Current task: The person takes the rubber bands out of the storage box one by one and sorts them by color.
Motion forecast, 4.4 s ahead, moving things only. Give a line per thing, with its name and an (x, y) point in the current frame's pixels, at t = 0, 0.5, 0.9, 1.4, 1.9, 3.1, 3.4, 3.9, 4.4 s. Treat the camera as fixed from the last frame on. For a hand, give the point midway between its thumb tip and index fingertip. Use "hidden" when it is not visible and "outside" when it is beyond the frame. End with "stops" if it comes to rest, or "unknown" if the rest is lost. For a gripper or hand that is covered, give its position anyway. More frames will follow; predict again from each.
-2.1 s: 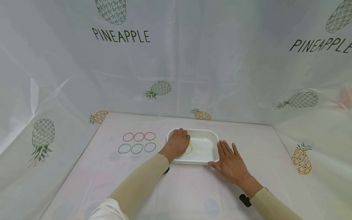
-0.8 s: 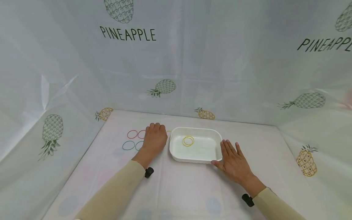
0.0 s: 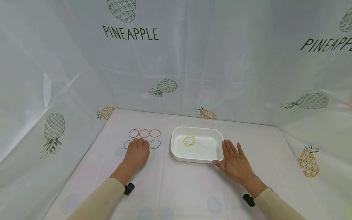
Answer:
left hand: (145, 150) (148, 154) (150, 154) (150, 153) (168, 138) (193, 141) (193, 143) (193, 142) (192, 139)

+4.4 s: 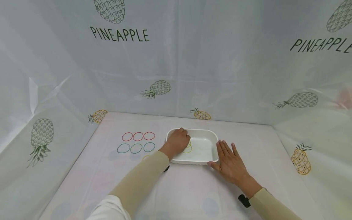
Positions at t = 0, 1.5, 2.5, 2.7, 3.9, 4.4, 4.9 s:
yellow rubber band: (187, 148) (187, 146) (176, 141) (169, 139) (134, 159) (131, 163) (133, 163)
left hand: (187, 141) (186, 139) (173, 135) (165, 134) (127, 154) (125, 159) (128, 159)

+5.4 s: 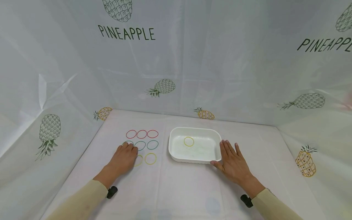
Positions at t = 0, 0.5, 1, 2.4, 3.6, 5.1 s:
yellow rubber band: (189, 142) (189, 142) (189, 142) hidden (193, 148) (193, 142)
left hand: (134, 156) (134, 155) (140, 148) (190, 145) (193, 143) (190, 136)

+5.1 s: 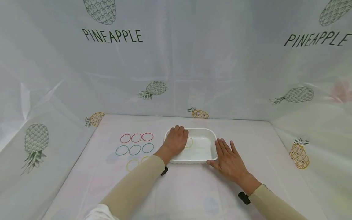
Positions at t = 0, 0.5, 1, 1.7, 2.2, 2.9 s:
yellow rubber band: (188, 142) (181, 142) (173, 142) (155, 143) (131, 155) hidden
left hand: (185, 136) (178, 136) (168, 137) (151, 140) (127, 149) unknown

